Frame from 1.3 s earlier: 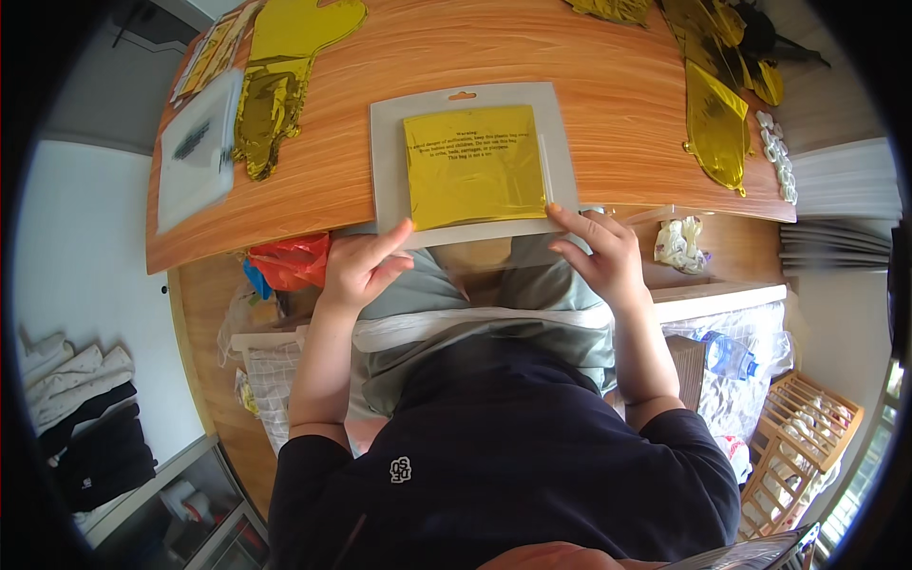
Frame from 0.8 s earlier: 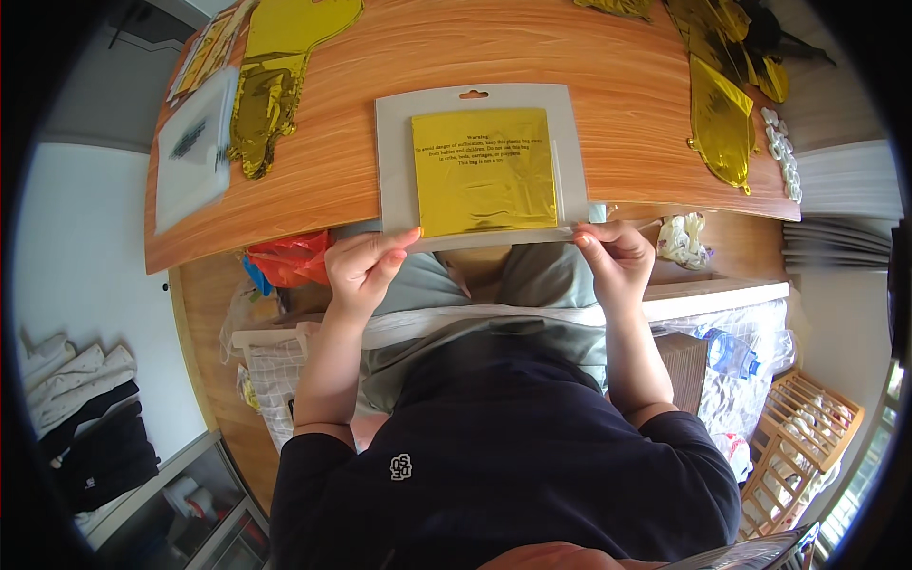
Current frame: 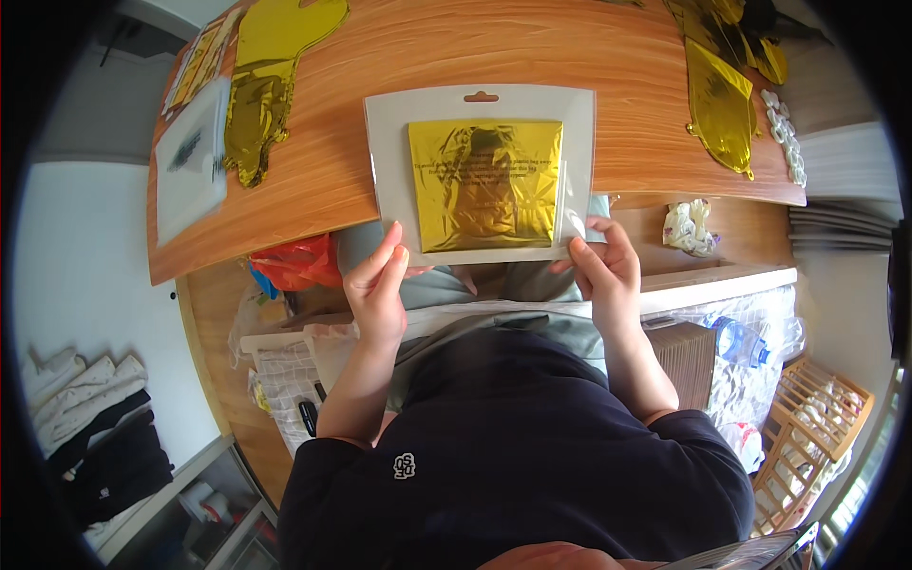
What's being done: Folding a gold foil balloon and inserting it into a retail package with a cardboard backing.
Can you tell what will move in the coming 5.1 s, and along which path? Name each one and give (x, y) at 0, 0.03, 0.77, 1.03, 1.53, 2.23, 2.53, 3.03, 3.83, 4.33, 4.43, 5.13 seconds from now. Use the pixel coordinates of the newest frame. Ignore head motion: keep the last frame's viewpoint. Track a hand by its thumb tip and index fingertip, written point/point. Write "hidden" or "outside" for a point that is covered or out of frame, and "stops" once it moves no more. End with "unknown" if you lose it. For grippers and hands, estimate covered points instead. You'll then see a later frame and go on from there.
gold foil balloon in clear retail package with cardboard backing: (483, 180) (482, 181) (493, 196) (474, 209) (507, 199) (591, 230) (685, 302) (702, 405) (670, 402) (650, 375) (648, 374) hidden
left hand: (402, 249)/(398, 220) (399, 251)/(395, 222) (333, 302)/(393, 230) (510, 269)/(529, 264) (410, 239)/(434, 211) (579, 284)/(595, 182) (610, 329)/(607, 223) (688, 378)/(704, 377) (638, 364)/(648, 363) (635, 360)/(644, 361) (635, 360)/(645, 361) (623, 380)/(664, 359)
right hand: (582, 238)/(587, 238) (579, 239)/(582, 242) (589, 250)/(585, 261) (560, 272)/(562, 272) (589, 262)/(592, 267) (624, 318)/(618, 319) (697, 394)/(697, 392) (713, 429)/(731, 421) (690, 432)/(692, 432) (650, 384)/(662, 383) (648, 379)/(667, 367) (666, 370)/(699, 363)

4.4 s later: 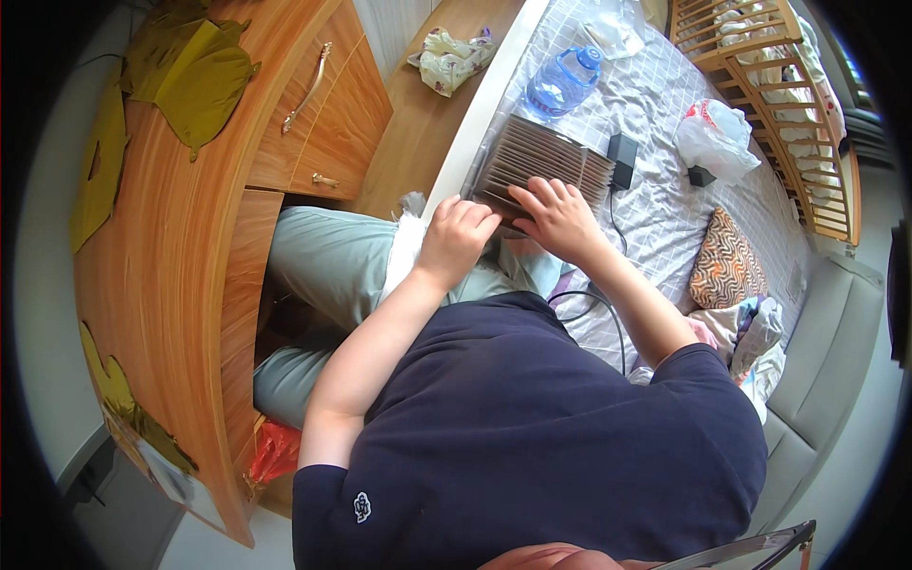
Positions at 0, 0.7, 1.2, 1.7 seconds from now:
left hand: (486, 229)/(496, 217) (512, 246)/(510, 190) (553, 231)/(561, 174) (552, 211)/(559, 165)
right hand: (519, 222)/(520, 193) (527, 192)/(542, 148) (628, 169)/(618, 159) (614, 146)/(609, 132)

